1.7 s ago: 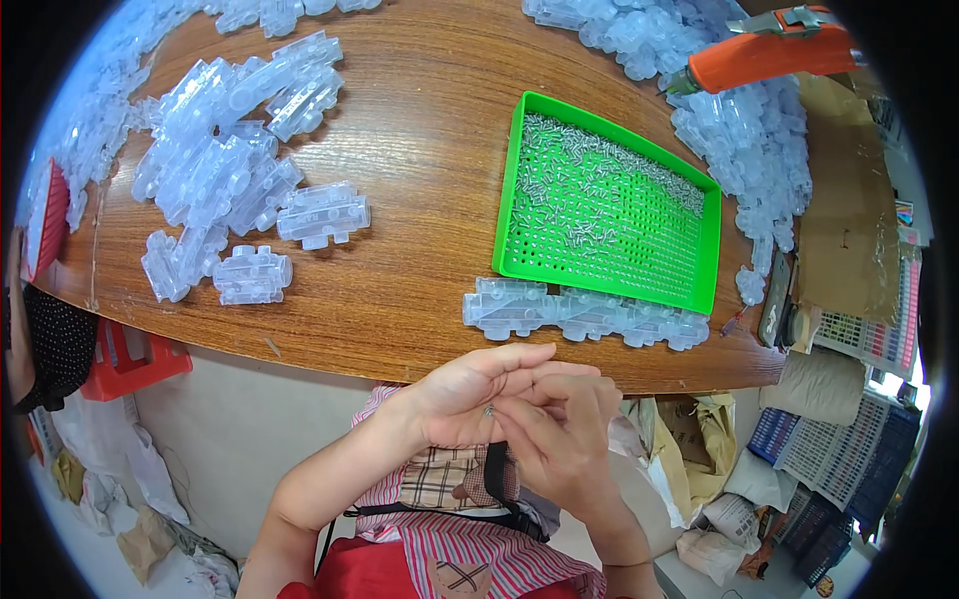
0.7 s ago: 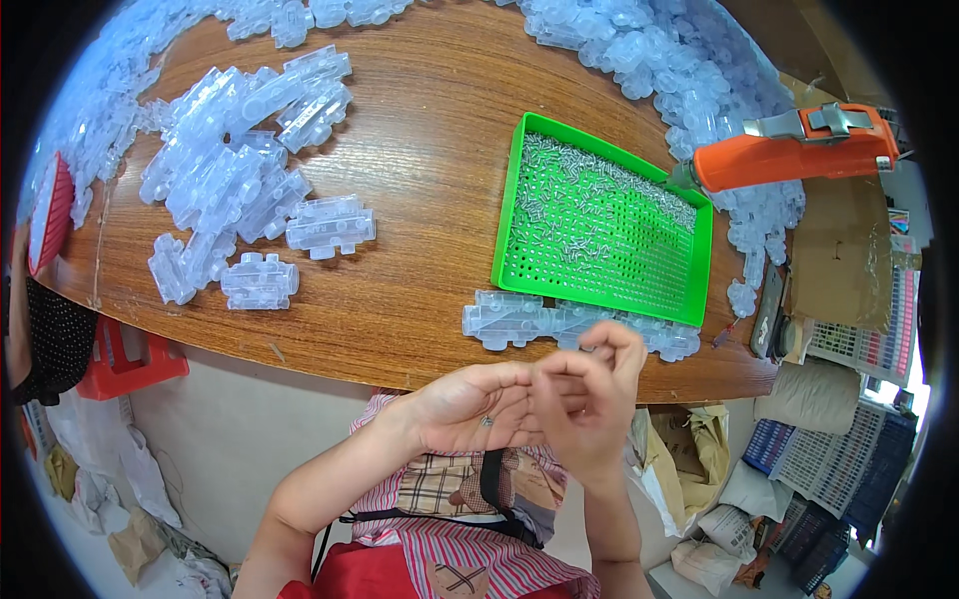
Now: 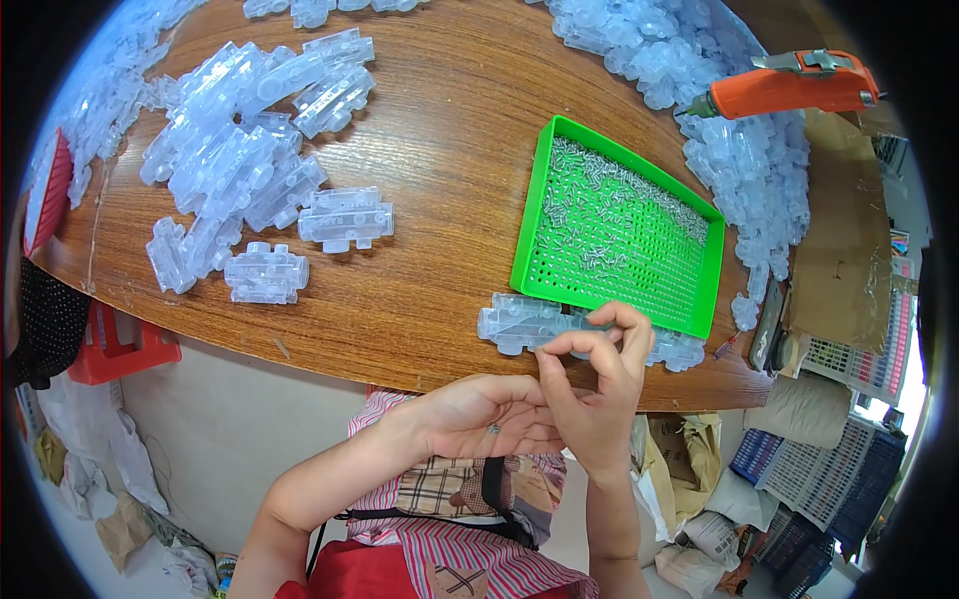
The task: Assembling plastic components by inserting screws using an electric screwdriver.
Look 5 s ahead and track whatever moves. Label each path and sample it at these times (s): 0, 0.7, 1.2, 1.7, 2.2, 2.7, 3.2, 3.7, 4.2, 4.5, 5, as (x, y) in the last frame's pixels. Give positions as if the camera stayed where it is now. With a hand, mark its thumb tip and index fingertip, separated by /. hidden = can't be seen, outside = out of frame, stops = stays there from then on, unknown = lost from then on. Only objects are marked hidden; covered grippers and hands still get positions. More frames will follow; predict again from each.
left hand: (545, 381)/(589, 406) (548, 373)/(587, 400) (535, 359)/(574, 390) (534, 361)/(576, 394) (582, 364)/(624, 386) (613, 129)/(634, 124) (621, 93)/(623, 116) (787, 200)/(776, 215) unknown
right hand: (547, 360)/(554, 352) (503, 437)/(502, 424) (518, 344)/(521, 333) (514, 348)/(512, 327) (688, 382)/(674, 389) (667, 373)/(656, 385) (663, 368)/(655, 385) (699, 374)/(687, 386) (696, 361)/(676, 382) (689, 358)/(668, 376) (778, 307)/(811, 265)

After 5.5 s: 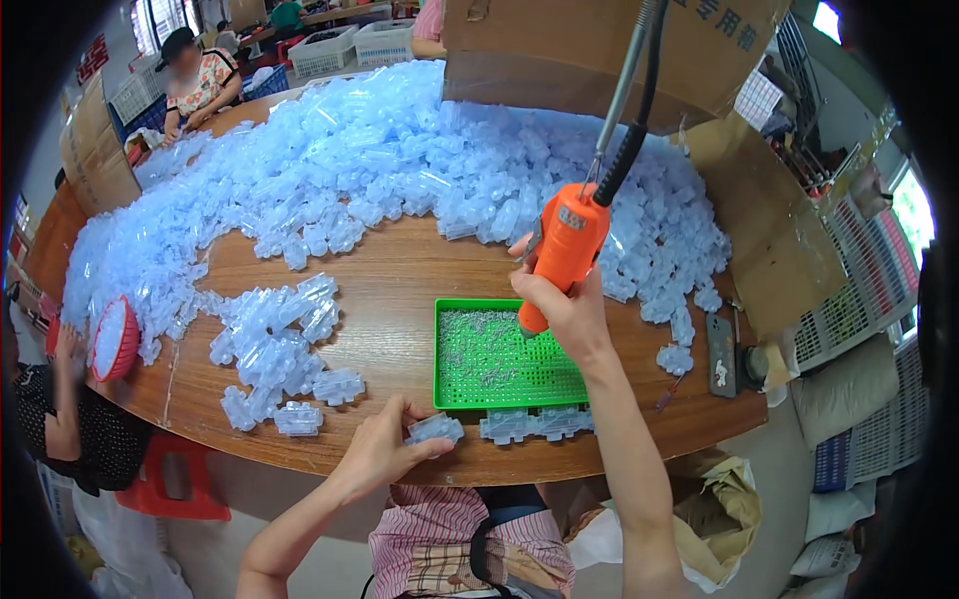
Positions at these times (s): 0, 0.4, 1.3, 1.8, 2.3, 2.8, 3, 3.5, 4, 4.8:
orange electric screwdriver: (562, 255) (547, 278) (521, 431) (479, 474) (455, 496) (490, 472) (487, 471) (469, 479) (456, 489) (476, 476)
clear plastic component: (435, 431) (432, 501) (457, 497) (457, 496) (460, 496) (455, 500) (451, 500) (462, 490) (461, 489) (448, 497)
left hand: (446, 445)/(410, 420) (441, 506)/(440, 500) (462, 496)/(473, 496) (463, 496)/(472, 498) (465, 497)/(472, 499) (453, 496)/(467, 492) (447, 502)/(457, 496) (461, 498)/(458, 489) (462, 497)/(457, 488) (454, 502)/(443, 491)
right hand: (513, 280)/(516, 249) (571, 276)/(524, 250) (551, 470)/(483, 404) (511, 513)/(451, 453) (473, 548)/(448, 477) (529, 512)/(457, 437) (512, 508)/(460, 434) (507, 521)/(448, 459) (471, 535)/(453, 473) (531, 541)/(462, 453)

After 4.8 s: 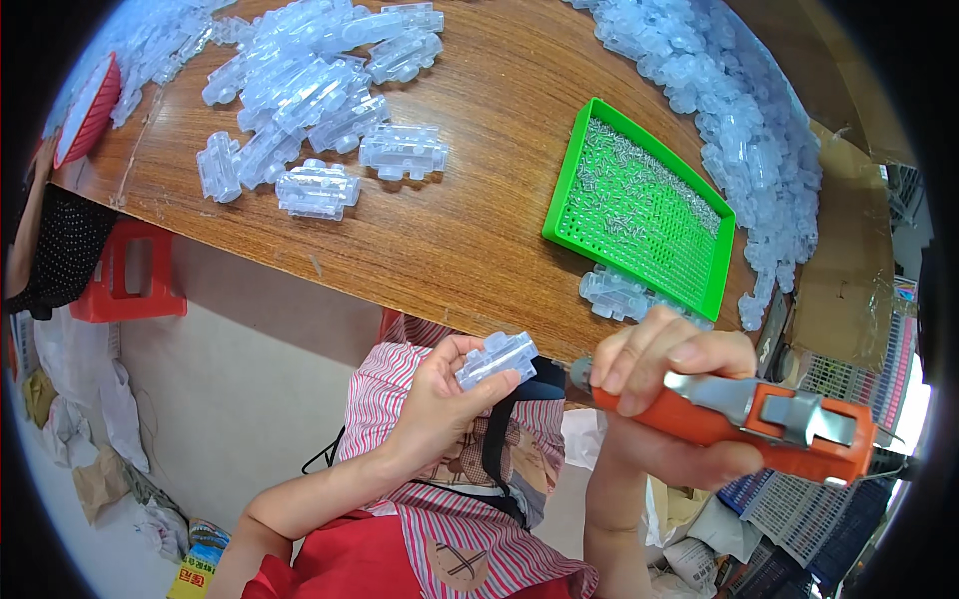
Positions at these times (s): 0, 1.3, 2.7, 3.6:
orange electric screwdriver: (731, 415) (672, 409) (814, 355) (797, 378)
clear plastic component: (498, 361) (501, 355) (500, 139) (500, 139)
clear plastic component: (611, 292) (611, 292) (611, 292) (567, 308)
left hand: (509, 373)/(491, 349) (516, 371)/(496, 351) (593, 279)/(613, 260) (561, 343)/(561, 282)
right hand: (747, 523)/(685, 354) (616, 470)/(576, 313) (778, 320)/(785, 272) (804, 395)/(736, 318)

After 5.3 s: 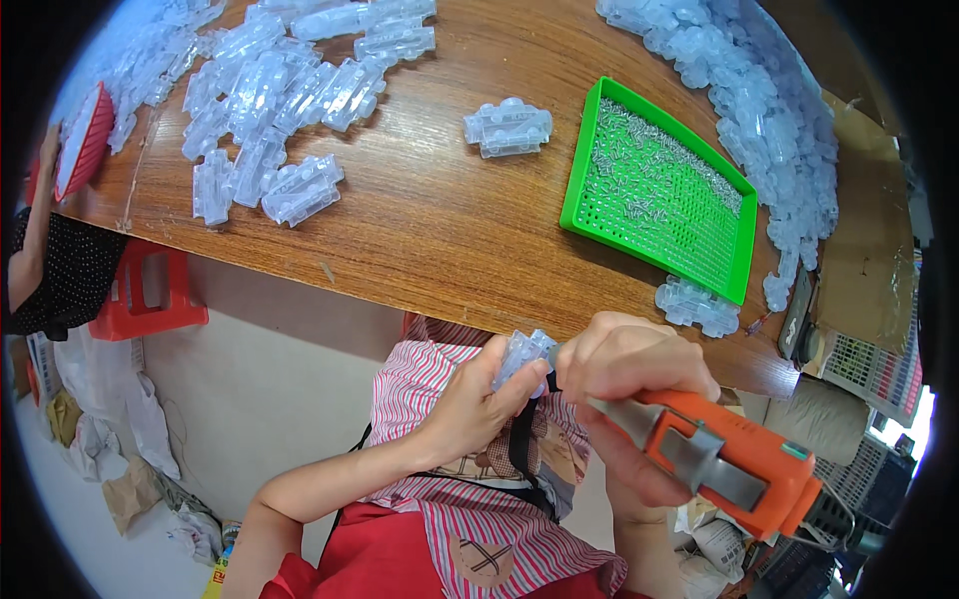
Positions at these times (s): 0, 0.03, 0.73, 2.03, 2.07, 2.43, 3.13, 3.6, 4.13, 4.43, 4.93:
orange electric screwdriver: (701, 449) (702, 445) (755, 435) (757, 430) (753, 428) (731, 429) (707, 442) (796, 409) (854, 367) (860, 380) (848, 386)
clear plastic component: (526, 359) (522, 359) (539, 355) (518, 355) (520, 354) (522, 353) (520, 352) (520, 358) (520, 156) (499, 162) (499, 162)
clear plastic component: (682, 301) (682, 301) (682, 301) (682, 301) (682, 301) (682, 301) (682, 301) (682, 301) (682, 301) (682, 301) (658, 324)
left hand: (541, 366)/(529, 369) (540, 366)/(529, 368) (539, 367)/(534, 352) (536, 365)/(509, 345) (536, 365)/(509, 344) (537, 365)/(510, 347) (538, 365)/(511, 347) (536, 369)/(508, 335) (523, 179)/(503, 124) (668, 311)/(675, 288) (634, 350)/(655, 309)
right hand: (669, 546)/(606, 386) (662, 545)/(600, 381) (687, 458)/(683, 388) (759, 534)/(680, 369) (748, 532)/(668, 365) (714, 524)/(646, 368) (675, 542)/(617, 377) (822, 482)/(743, 339) (876, 381)/(825, 295) (874, 389)/(839, 313) (860, 399)/(818, 322)

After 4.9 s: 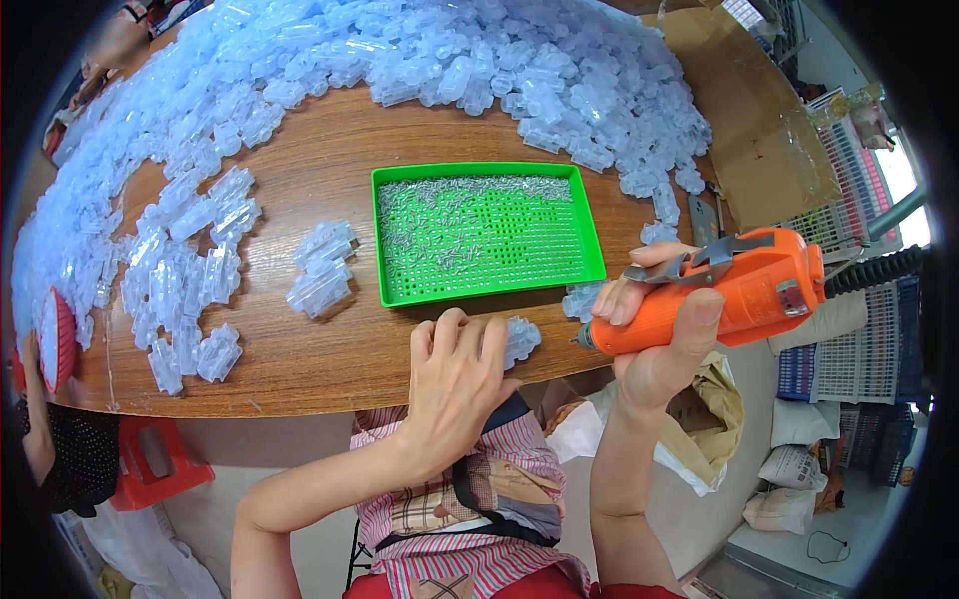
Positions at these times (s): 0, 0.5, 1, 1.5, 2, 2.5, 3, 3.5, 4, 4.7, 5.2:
orange electric screwdriver: (709, 295) (686, 321) (561, 409) (541, 411) (523, 437) (582, 400) (547, 409) (527, 410) (580, 384) (532, 430) (539, 354)
clear plastic component: (517, 341) (469, 389) (425, 420) (429, 420) (427, 419) (427, 415) (428, 411) (428, 406) (415, 414) (415, 413) (405, 414)
left hand: (510, 372)/(499, 333) (485, 412)/(455, 367) (424, 419)/(436, 413) (427, 420)/(437, 422) (427, 420)/(433, 420) (420, 420)/(430, 406) (428, 417)/(430, 406) (429, 416)/(430, 405) (421, 415)/(410, 406) (425, 414)/(414, 407) (417, 416)/(414, 413)
right hand: (722, 303)/(642, 256) (722, 356)/(601, 282) (502, 473)/(433, 401) (534, 510)/(424, 405) (487, 529)/(404, 416) (598, 514)/(435, 393) (504, 477)/(415, 388) (443, 491)/(398, 395) (593, 491)/(433, 380) (492, 525)/(410, 412) (491, 450)/(389, 354)

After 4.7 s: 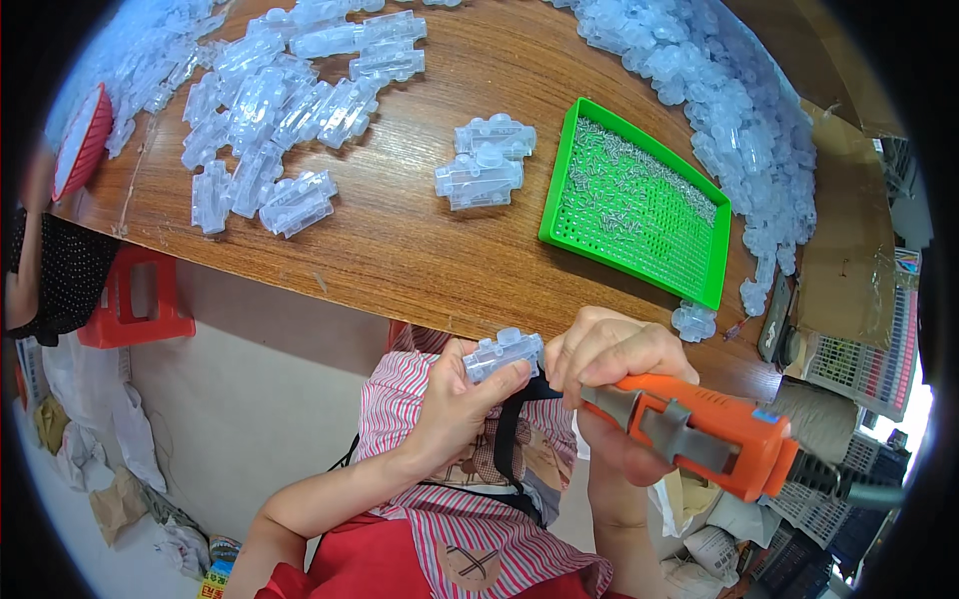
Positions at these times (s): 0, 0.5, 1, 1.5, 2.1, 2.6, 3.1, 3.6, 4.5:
orange electric screwdriver: (686, 427) (706, 359) (758, 223) (765, 52) (765, 52) (765, 52) (744, 108) (762, 337) (695, 397)
clear plastic component: (502, 356) (497, 355) (501, 237) (495, 240) (479, 228) stops
clear plastic component: (694, 322) (694, 322) (694, 322) (694, 322) (675, 338) (542, 351) (506, 375) (510, 369) (515, 368)
left hand: (519, 363)/(500, 350) (514, 363)/(502, 356) (477, 238)/(441, 197) (491, 239)/(490, 214) (638, 336)/(635, 302) (552, 361)/(551, 336) (511, 372)/(518, 367) (521, 368)/(525, 367) (523, 368)/(523, 371)
right hand: (654, 514)/(589, 370) (726, 440)/(616, 300) (832, 259)/(776, 190) (753, 280)/(758, 237) (631, 352)/(723, 333) (746, 242)/(796, 207) (747, 140)/(743, 71) (715, 365)/(674, 300) (627, 418)/(598, 353)

